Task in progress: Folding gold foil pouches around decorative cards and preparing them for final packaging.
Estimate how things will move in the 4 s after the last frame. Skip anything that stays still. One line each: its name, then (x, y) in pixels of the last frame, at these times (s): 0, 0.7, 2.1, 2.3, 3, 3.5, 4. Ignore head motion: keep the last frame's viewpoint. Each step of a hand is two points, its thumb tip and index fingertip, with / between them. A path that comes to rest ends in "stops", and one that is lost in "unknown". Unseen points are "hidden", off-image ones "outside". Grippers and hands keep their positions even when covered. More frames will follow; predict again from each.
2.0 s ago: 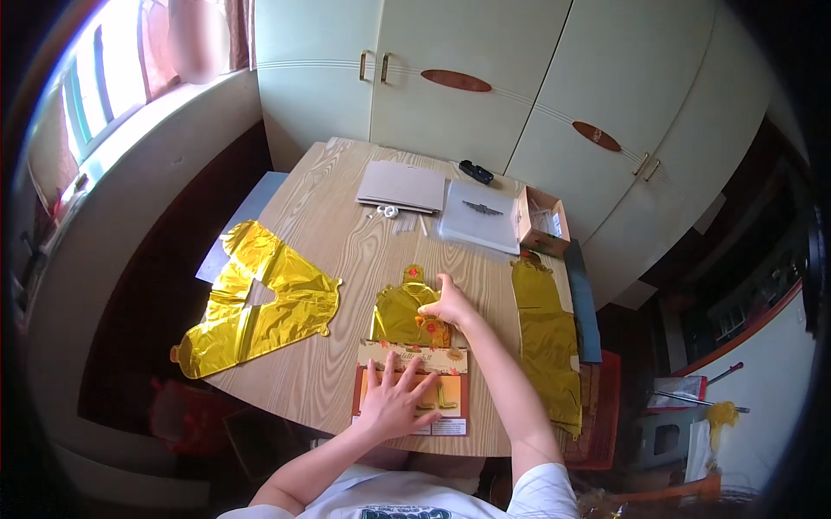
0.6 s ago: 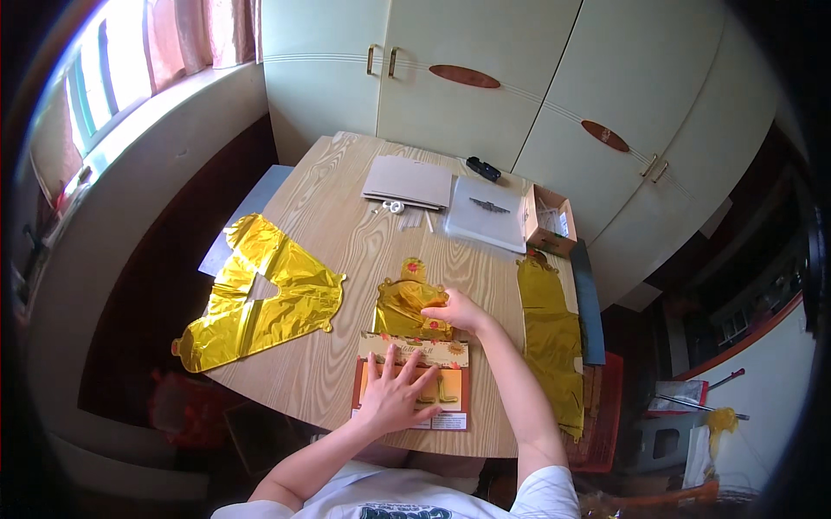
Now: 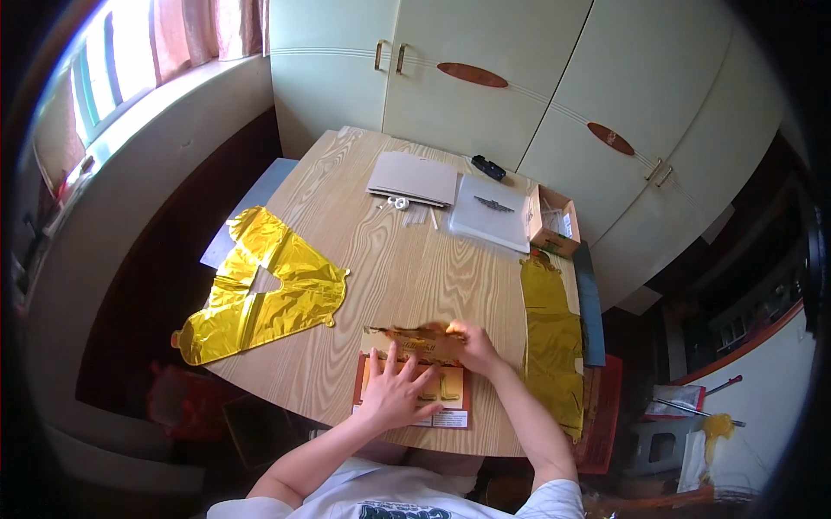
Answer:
folded gold foil balloon: (415, 339) (412, 358) (413, 368) (413, 368) (409, 367) (412, 369) (412, 373)
left hand: (438, 407)/(434, 365) (423, 400)/(409, 394) (414, 373)/(417, 337) (409, 373)/(409, 334) (392, 367)/(382, 326) (408, 350)/(409, 311) (421, 362)/(435, 336)
right hand: (436, 339)/(436, 333) (431, 369)/(426, 364) (412, 365)/(424, 335) (412, 368)/(428, 337) (419, 372)/(448, 339) (413, 378)/(450, 339) (407, 411)/(425, 363)

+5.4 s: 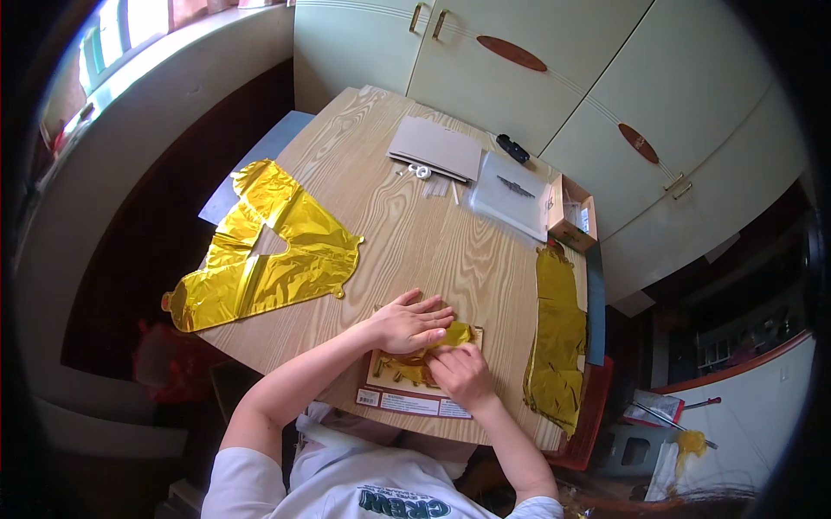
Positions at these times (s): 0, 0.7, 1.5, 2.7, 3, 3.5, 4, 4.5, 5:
left hand: (442, 336)/(449, 317) (432, 350)/(452, 329) (431, 365)/(445, 319) (393, 345)/(385, 302) (390, 349)/(385, 300) (442, 356)/(430, 306) (444, 387)/(431, 332) (421, 373)/(427, 344) (426, 366)/(443, 341)
right hand: (435, 366)/(433, 360) (417, 402)/(429, 370) (428, 353)/(438, 332) (419, 359)/(455, 315) (418, 357)/(454, 314) (433, 356)/(453, 318) (425, 369)/(457, 323) (423, 430)/(432, 393) (410, 436)/(416, 426)

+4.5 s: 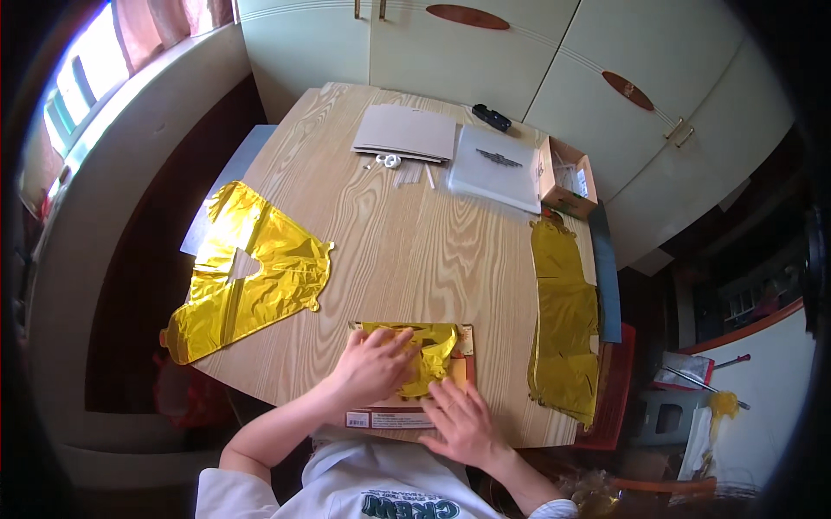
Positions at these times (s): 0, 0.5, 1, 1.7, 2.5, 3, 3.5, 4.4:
orange FALL printed card: (410, 380) (411, 380) (415, 377) (509, 439) (529, 346) stops
left hand: (412, 377)/(416, 346) (417, 370)/(432, 340) (419, 368)/(432, 338) (415, 374)/(432, 339) (418, 375)/(434, 341) (422, 395)/(435, 339) (420, 399)/(434, 339) (408, 394)/(404, 325)
right hand: (421, 438)/(424, 399) (408, 444)/(412, 434) (413, 434)/(405, 419) (516, 478)/(509, 477) (473, 379)/(471, 355) (426, 369)/(436, 323) unknown

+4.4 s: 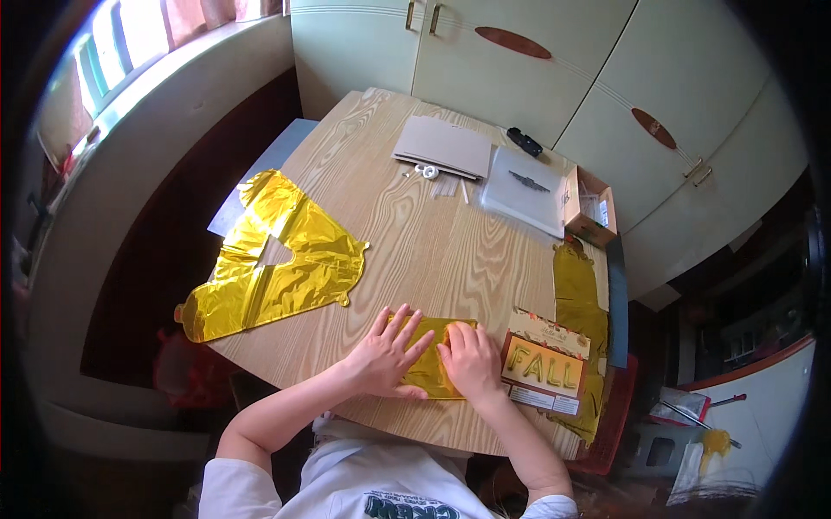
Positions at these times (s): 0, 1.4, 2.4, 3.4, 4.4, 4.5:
folded gold foil balloon: (432, 358) (414, 410) (423, 427) (424, 435) (435, 437) (435, 438)
left hand: (425, 396)/(429, 330) (389, 433)/(408, 413) (387, 427)/(395, 426) (390, 441)/(398, 433) (395, 444)/(406, 432) (395, 444)/(405, 433)
right hand: (442, 349)/(454, 324) (468, 419)/(455, 398) (476, 415)/(470, 414) (475, 425)/(473, 420) (482, 422)/(477, 425) (481, 425)/(476, 427)

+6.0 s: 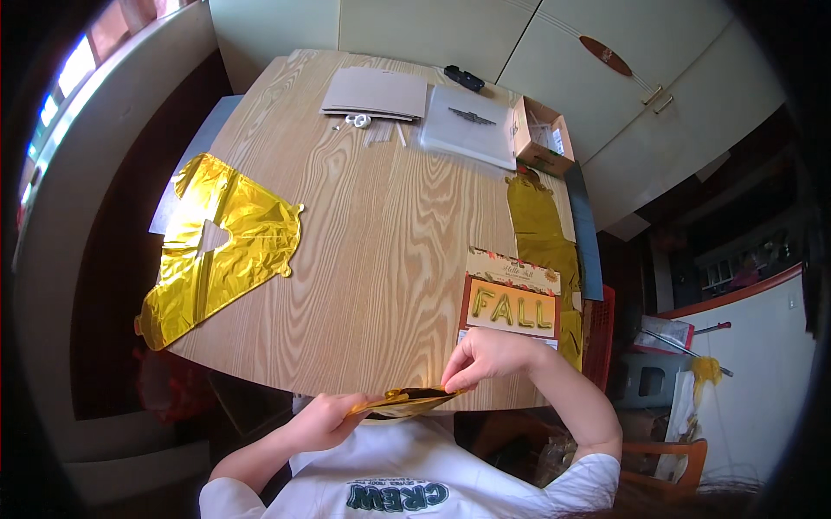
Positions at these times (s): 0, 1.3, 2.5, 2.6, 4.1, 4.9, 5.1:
folded gold foil balloon: (406, 404) (399, 401) (374, 303) stops
left hand: (369, 416)/(378, 401) (356, 421)/(376, 399) (370, 385)/(391, 352) (374, 391)/(391, 353) (392, 369)/(406, 335) (400, 383)/(416, 356) (400, 384)/(416, 357)
right hand: (448, 390)/(444, 386) (450, 380)/(444, 375) (415, 282)/(425, 276) (418, 281)/(427, 273) (420, 298)/(423, 290) stops

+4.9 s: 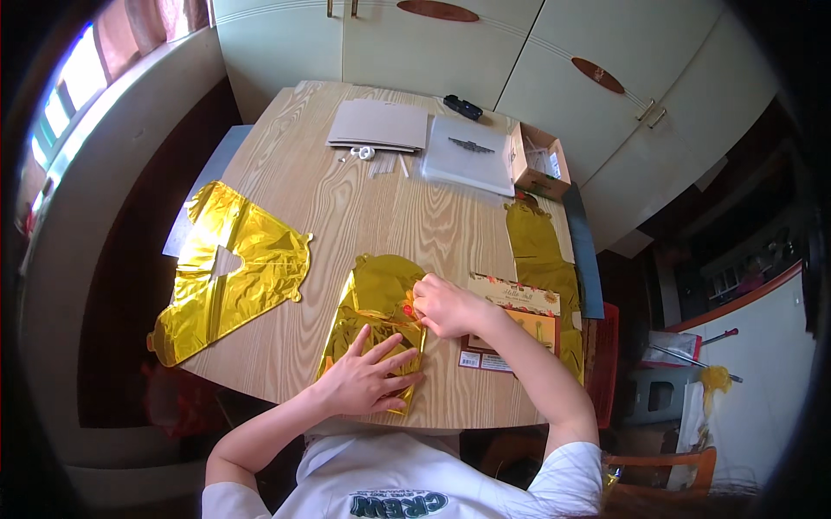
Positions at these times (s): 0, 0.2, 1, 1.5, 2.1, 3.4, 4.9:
right hand: (423, 320)/(424, 312) (424, 320)/(425, 311) (425, 316)/(427, 309) (446, 365)/(426, 356) (444, 352)/(420, 348) (428, 325)/(429, 316) (420, 323)/(419, 315)

